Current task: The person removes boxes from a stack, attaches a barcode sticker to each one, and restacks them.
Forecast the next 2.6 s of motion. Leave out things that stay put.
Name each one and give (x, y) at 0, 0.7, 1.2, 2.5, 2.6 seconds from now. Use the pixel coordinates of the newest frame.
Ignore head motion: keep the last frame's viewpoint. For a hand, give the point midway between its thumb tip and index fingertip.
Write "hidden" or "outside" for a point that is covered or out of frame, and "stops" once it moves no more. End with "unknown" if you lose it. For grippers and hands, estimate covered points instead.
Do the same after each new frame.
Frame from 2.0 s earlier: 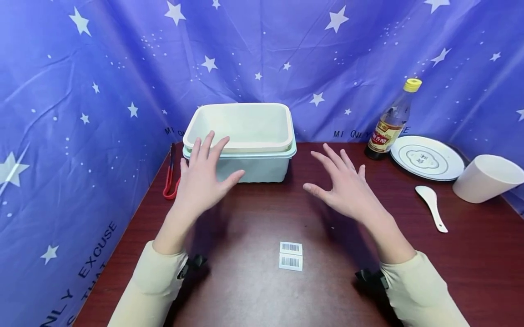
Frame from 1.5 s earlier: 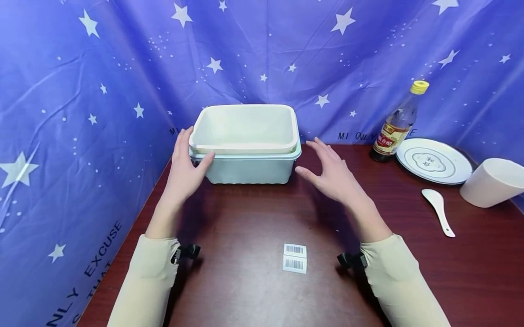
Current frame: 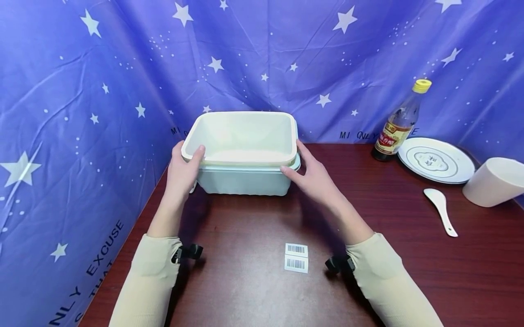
white plastic box: (241, 140) (240, 141) (239, 138) (244, 108) (247, 108)
left hand: (194, 143) (206, 150) (204, 145) (186, 126) (187, 125)
right hand: (292, 151) (291, 151) (291, 146) (324, 127) (328, 126)

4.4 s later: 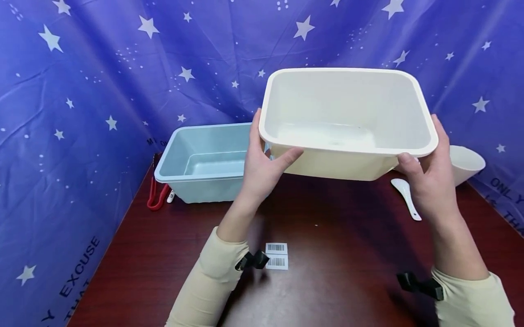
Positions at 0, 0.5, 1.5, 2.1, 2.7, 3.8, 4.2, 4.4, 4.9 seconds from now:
white plastic box: (345, 123) (349, 137) (339, 154) (339, 159) (333, 160) stops
left hand: (282, 126) (297, 137) (300, 147) (302, 152) (299, 146) (285, 152) (269, 165) (262, 172) (269, 196)
right hand: (415, 133) (405, 144) (381, 170) (382, 178) (379, 176) (361, 154) (331, 162) (320, 165) (294, 189)

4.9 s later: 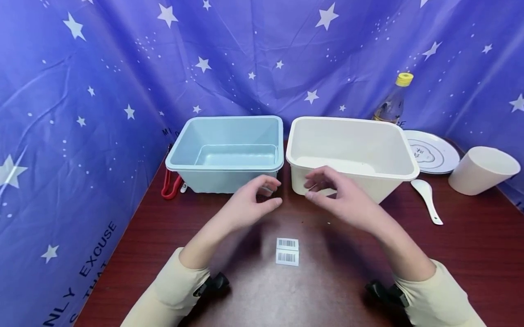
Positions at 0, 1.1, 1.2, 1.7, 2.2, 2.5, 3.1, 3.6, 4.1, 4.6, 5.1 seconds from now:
white barcode sticker: (287, 243) (287, 243) (287, 242) (285, 227) (288, 209) (288, 204) (288, 205) (288, 204) (294, 197) (305, 194) (306, 195)
white barcode sticker: (287, 258) (287, 258) (286, 257) (279, 237) (285, 219) (287, 214) (289, 217) (288, 218) (291, 213) (291, 212) (288, 227)
pale blue sticker backing sheet: (287, 252) (287, 252) (287, 250) (281, 233) (286, 214) (287, 210) (289, 213) (288, 212) (291, 208) (292, 205) (289, 221)
left hand: (284, 193) (282, 235) (282, 234) (283, 228) (285, 212) (288, 206) (294, 205) (295, 206) (292, 201) (289, 200) (288, 214)
right hand: (310, 186) (299, 233) (299, 232) (297, 227) (298, 214) (297, 209) (293, 208) (294, 206) (306, 200) (319, 193) (321, 193)

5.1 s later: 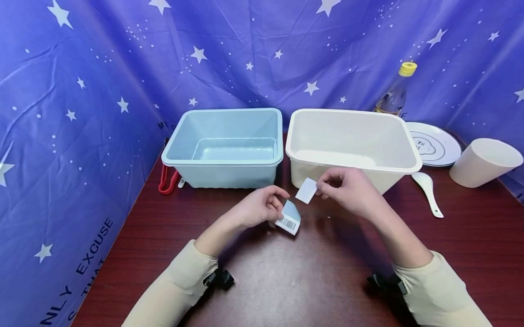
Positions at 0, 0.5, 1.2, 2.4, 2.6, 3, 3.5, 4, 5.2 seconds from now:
white barcode sticker: (307, 191) (301, 197) (294, 218) (297, 188) (305, 187) (322, 192) (336, 188) (335, 185) (332, 182)
white barcode sticker: (288, 223) (280, 236) stops
pale blue sticker backing sheet: (289, 217) (283, 231) stops
left hand: (288, 209) (284, 205) (300, 208) (290, 191) (298, 191) (317, 197) (333, 195) (332, 192) (328, 191)
right hand: (322, 189) (315, 196) (303, 213) (311, 190) (320, 191) (336, 197) (347, 196) (348, 193) (343, 194)

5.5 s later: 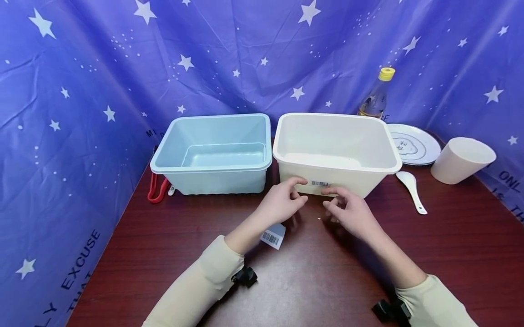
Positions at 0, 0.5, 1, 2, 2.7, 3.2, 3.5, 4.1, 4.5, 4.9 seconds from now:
white barcode sticker: (271, 239) (271, 239) (271, 239) (271, 233) (277, 220) (279, 222) (280, 223) (280, 223) (279, 220) (279, 215)
pale blue sticker backing sheet: (274, 234) (274, 234) (274, 234) (273, 227) (280, 212) (280, 213) (279, 212) (278, 210) (277, 209) (274, 204)
left hand: (311, 191) (284, 200) (266, 210) (273, 219) (280, 213) (284, 214) (285, 215) (286, 216) (281, 211) (272, 203)
right hand: (327, 200) (302, 212) (288, 215) (291, 219) (284, 224) (283, 225) (287, 226) (286, 226) (288, 222) (291, 219)

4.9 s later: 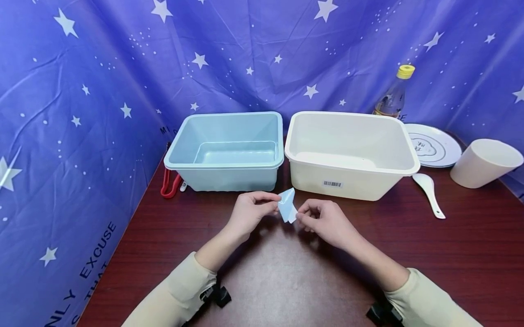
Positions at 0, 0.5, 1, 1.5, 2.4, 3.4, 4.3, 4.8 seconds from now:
white barcode sticker: (290, 214) (289, 210) (290, 209) (292, 208) (290, 204) (270, 194) (235, 180) (227, 177)
pale blue sticker backing sheet: (286, 203) (271, 200) (276, 224) stops
left hand: (283, 203) (268, 196) (276, 205) (294, 215) (286, 205) (266, 195) (233, 185) (227, 183)
right hand: (302, 219) (305, 217) (306, 216) (306, 216) (306, 207) (282, 198) (246, 187) (235, 187)

